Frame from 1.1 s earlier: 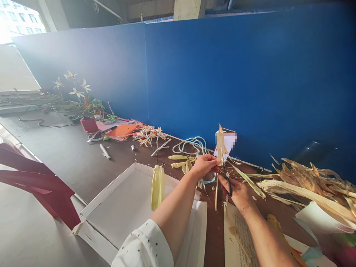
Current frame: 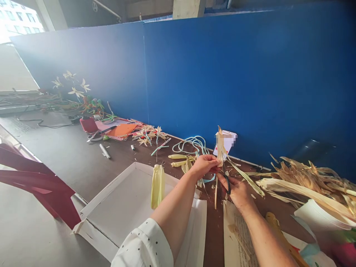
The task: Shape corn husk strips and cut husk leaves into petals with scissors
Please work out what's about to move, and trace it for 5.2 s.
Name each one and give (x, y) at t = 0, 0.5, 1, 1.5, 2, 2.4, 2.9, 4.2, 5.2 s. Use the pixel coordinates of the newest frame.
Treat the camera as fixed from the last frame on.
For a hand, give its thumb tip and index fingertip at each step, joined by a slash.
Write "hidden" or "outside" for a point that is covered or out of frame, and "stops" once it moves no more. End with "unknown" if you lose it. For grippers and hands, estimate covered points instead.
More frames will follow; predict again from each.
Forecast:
dried corn husk leaf: (221, 145) (223, 146) (226, 146) (231, 148) (236, 151) (237, 152) (234, 151) (236, 151) (222, 140)
left hand: (224, 160)/(219, 163) (226, 161)/(220, 164) (223, 160)/(217, 163) (221, 157)/(217, 161) (218, 154)/(213, 158) (222, 158)/(218, 163) (223, 160)/(219, 164) (225, 166)/(219, 166) (218, 159)/(216, 161)

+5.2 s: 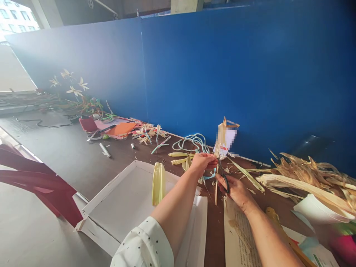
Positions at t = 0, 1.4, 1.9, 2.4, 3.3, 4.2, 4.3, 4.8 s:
dried corn husk leaf: (222, 136) (222, 140) (220, 142) (217, 143) stops
right hand: (217, 178)/(219, 185) (218, 176)/(226, 188) stops

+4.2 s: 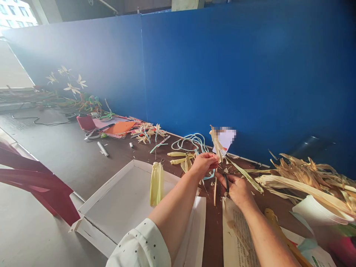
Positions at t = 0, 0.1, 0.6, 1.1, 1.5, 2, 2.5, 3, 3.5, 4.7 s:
dried corn husk leaf: (217, 145) (217, 144) (216, 145) (218, 148) (215, 147) (213, 147) (212, 146) (212, 147) (212, 145) (211, 135)
left hand: (222, 156)/(216, 159) (222, 156)/(216, 160) (220, 154)/(215, 157) (223, 156)/(218, 160) (219, 152)/(215, 156) (219, 153)/(215, 156) (220, 153)/(215, 156) (220, 153)/(215, 156) (218, 152)/(214, 155) (214, 151)/(213, 149)
right hand: (217, 176)/(224, 188) (217, 176)/(225, 188) (216, 177)/(224, 189) (217, 175)/(225, 188) (216, 177)/(223, 188) (216, 177)/(223, 189) (216, 176)/(222, 189) (216, 175)/(224, 188) (215, 177)/(219, 186) (213, 178)/(216, 187)

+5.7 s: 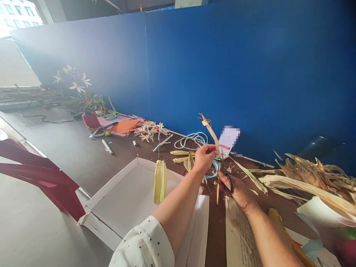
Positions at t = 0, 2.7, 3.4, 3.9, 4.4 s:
dried corn husk leaf: (213, 134) (216, 140) (221, 142) (228, 144) (227, 143)
left hand: (219, 151)/(218, 148) (222, 154)/(219, 148) (224, 155)/(221, 151) (228, 159)/(224, 154) (230, 160)/(225, 155)

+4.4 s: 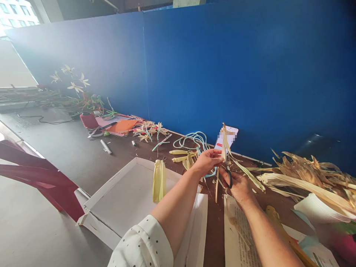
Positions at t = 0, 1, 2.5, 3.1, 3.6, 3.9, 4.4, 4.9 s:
dried corn husk leaf: (225, 142) (227, 145) (222, 149) (223, 149) stops
left hand: (228, 159)/(224, 153) (228, 162)/(227, 156) (220, 158)/(221, 158) (219, 156)/(220, 157) (219, 156)/(219, 157) (218, 155)/(217, 157) (219, 159)/(220, 160) (219, 158)/(219, 160)

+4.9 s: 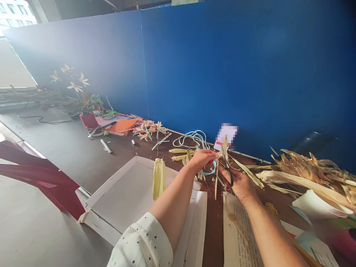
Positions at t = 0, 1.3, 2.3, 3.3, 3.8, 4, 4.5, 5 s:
dried corn husk leaf: (224, 148) (228, 147) (231, 142) (231, 139) (224, 144) (223, 145) (222, 145) (220, 143)

